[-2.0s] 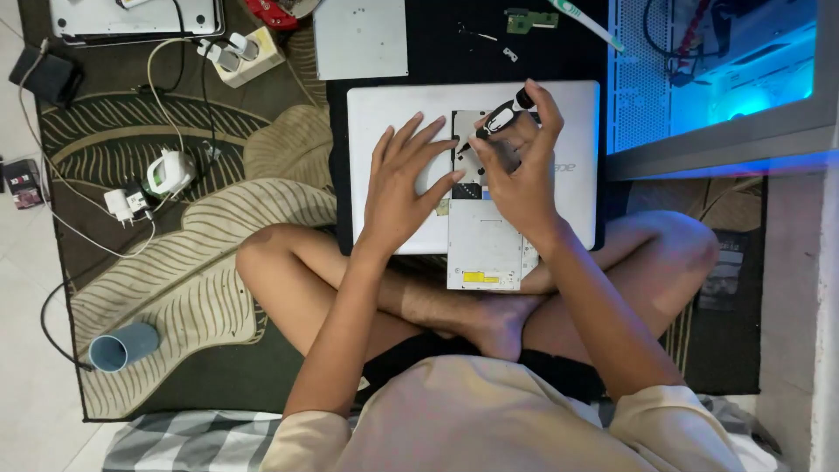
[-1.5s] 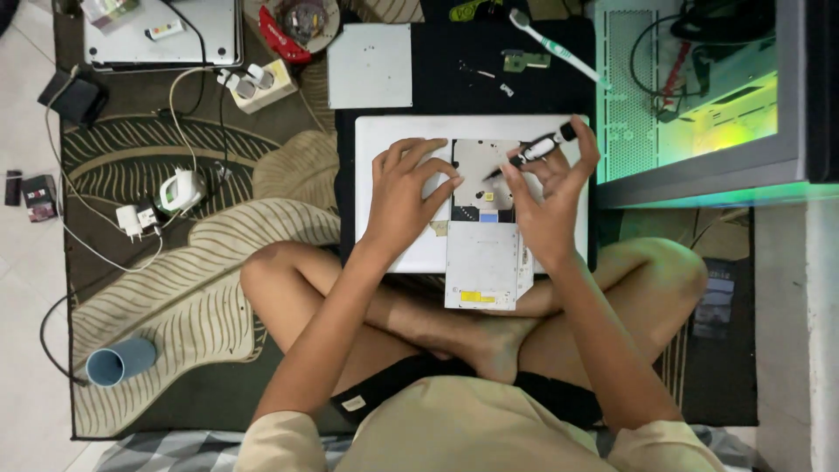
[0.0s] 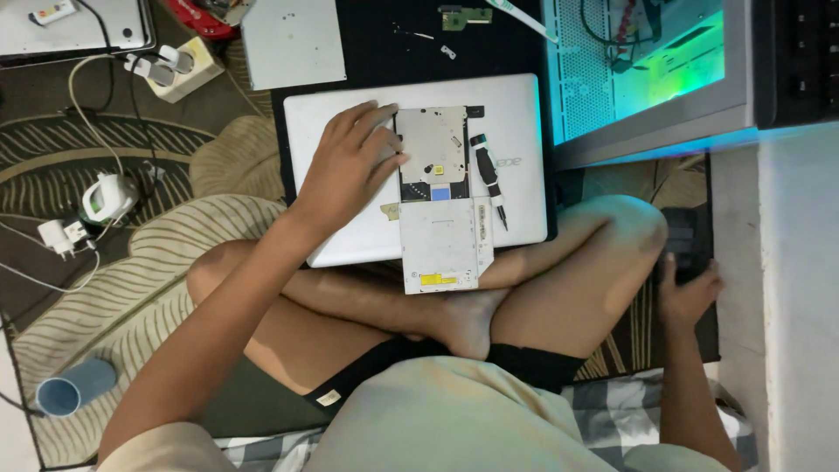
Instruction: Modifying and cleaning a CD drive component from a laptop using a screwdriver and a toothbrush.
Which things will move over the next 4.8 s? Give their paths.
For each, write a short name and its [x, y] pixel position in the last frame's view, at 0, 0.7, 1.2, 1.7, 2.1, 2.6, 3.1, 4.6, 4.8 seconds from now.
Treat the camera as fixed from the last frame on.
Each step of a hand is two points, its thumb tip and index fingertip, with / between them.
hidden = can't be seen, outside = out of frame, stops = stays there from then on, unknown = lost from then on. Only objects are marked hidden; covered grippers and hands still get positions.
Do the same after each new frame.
black smartphone: [682, 243] [674, 238] [675, 238] [678, 238] [678, 249] [708, 233] [711, 225] [700, 220] [696, 217]
left hand: [403, 158]/[394, 146] [405, 158]/[399, 152] [406, 157]/[398, 154] [406, 153]/[394, 147] [408, 144]/[388, 145] [412, 144]/[398, 140] [406, 148]/[399, 143] [366, 116]/[361, 119] [370, 121]/[367, 121]
right hand: [671, 258]/[714, 260] [657, 262]/[695, 247] [657, 258]/[698, 247] [658, 254]/[705, 245] [670, 249]/[701, 255] [735, 242]/[717, 224] [742, 236]/[729, 215] [732, 231]/[716, 217] [716, 234]/[705, 215]

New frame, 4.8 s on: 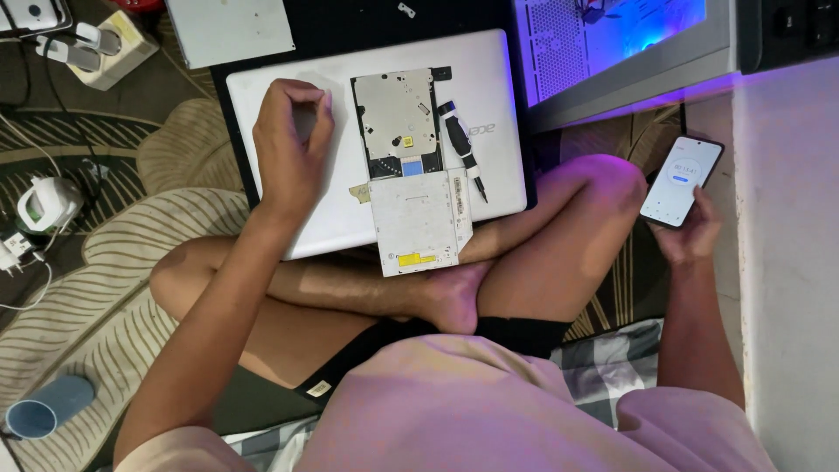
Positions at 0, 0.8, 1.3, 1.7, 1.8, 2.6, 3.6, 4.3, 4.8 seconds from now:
right hand: [693, 189]/[682, 169] [653, 213]/[690, 169] [651, 214]/[684, 175] [705, 187]/[681, 167] [714, 188]/[684, 167] [699, 198]/[682, 179] stops

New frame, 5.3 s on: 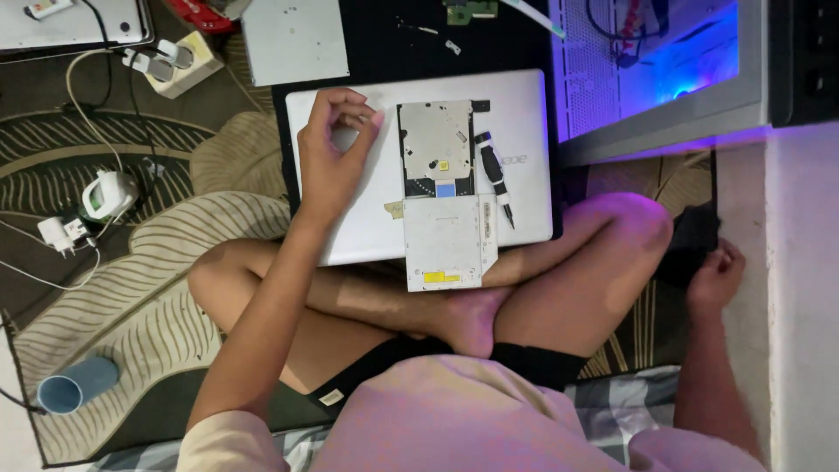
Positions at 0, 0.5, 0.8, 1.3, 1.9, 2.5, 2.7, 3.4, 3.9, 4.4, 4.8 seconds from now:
black and white screwdriver: [494, 173] [494, 173] [494, 173] [494, 173] [484, 177] [530, 119] [524, 117] [416, 148] [409, 157] [392, 169] [401, 161]
left hand: [379, 114]/[362, 104] [388, 35]/[382, 5] [390, 24]/outside [359, 2]/outside [397, 166]/[396, 133] [396, 162]/[404, 127] [390, 161]/[401, 127] stops
right hand: [718, 252]/[728, 241] [677, 247]/[677, 242] [683, 253]/[681, 250] [656, 283]/[652, 282] [485, 190]/[503, 175] [515, 137]/[574, 93] [510, 131]/[592, 86] [419, 166]/[449, 121] [416, 169]/[437, 129] [397, 184]/[406, 157] [402, 176]/[423, 147]

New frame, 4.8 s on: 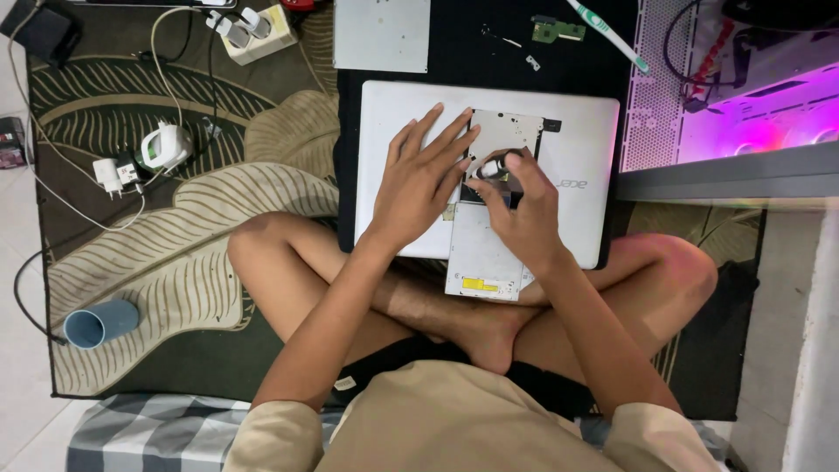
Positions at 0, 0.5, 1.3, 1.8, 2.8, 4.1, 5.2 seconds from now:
black and white screwdriver: [493, 167] [495, 168] [503, 161] [502, 164] [499, 166] [542, 135] [625, 142]
left hand: [469, 163]/[480, 129] [470, 164]/[481, 130] [472, 164]/[483, 131] [474, 164]/[483, 129] [472, 164]/[483, 131] [488, 179]/[479, 173] [498, 26]/[497, 12]
right hand: [474, 180]/[509, 156] [474, 180]/[512, 153] [489, 178]/[530, 143] [483, 178]/[521, 144] [472, 180]/[518, 141] [513, 154]/[600, 102] [595, 156]/[679, 113]

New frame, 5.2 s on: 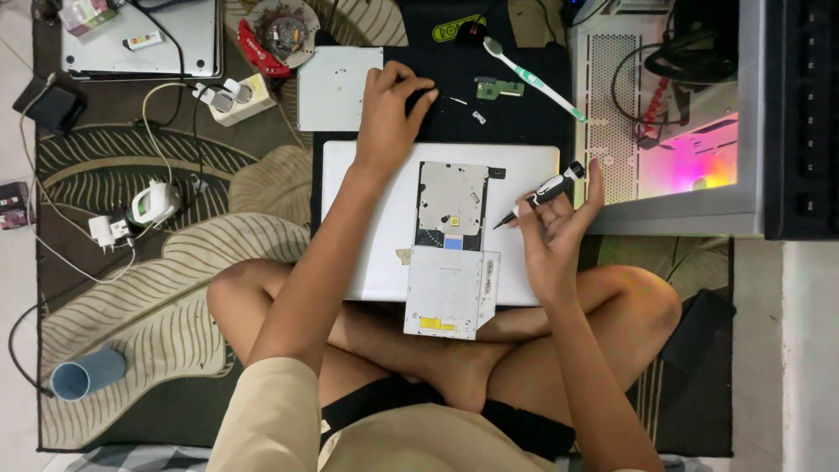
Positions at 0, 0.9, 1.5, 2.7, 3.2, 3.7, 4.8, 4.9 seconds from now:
black and white screwdriver: [545, 193] [546, 192] [544, 194] [514, 123] [506, 136] stops
left hand: [433, 92]/[433, 80] [434, 240]/[449, 181] [430, 234]/[445, 180] [441, 236]/[414, 161] [436, 234]/[418, 166] [435, 232]/[449, 170] [433, 225]/[450, 167] [432, 228]/[448, 164]
right hand: [526, 205]/[593, 164] [527, 203]/[601, 166] [528, 205]/[600, 168] [535, 137]/[516, 112] [523, 138]/[524, 111] [468, 251]/[495, 242] [463, 245]/[485, 227] [463, 245]/[482, 218]

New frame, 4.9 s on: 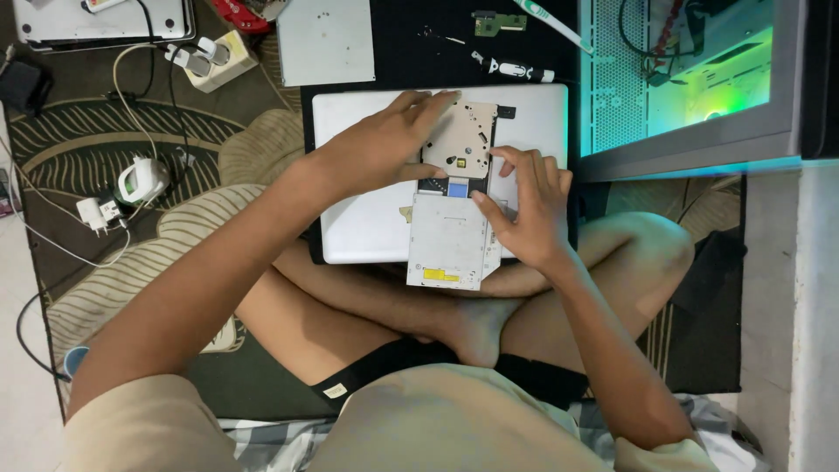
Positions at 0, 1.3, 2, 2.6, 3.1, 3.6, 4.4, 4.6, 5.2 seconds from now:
perforated metal drive cover plate: [459, 139] [461, 136] [458, 137] [464, 140] [428, 172] [341, 293] [404, 273] [430, 263] [429, 263]
green and white toothbrush: [551, 20] [551, 20] [551, 20] [551, 20] [551, 20] [534, 11] [448, 295] [460, 301] [491, 253]
left hand: [441, 175]/[454, 103] [442, 180]/[425, 95] [431, 171]/[424, 98] [431, 168]/[423, 96] [397, 211]/[419, 123] [286, 282]/[361, 231] [342, 256]/[400, 205] [364, 242]/[441, 196] [375, 235]/[441, 196]
right hand: [474, 191]/[494, 160] [491, 170]/[479, 159] [490, 126]/[516, 101] [505, 132]/[536, 115] [450, 229]/[488, 205] [556, 32]/[569, 10] [485, 321]/[471, 285] [498, 329]/[470, 298] [516, 286]/[506, 255]

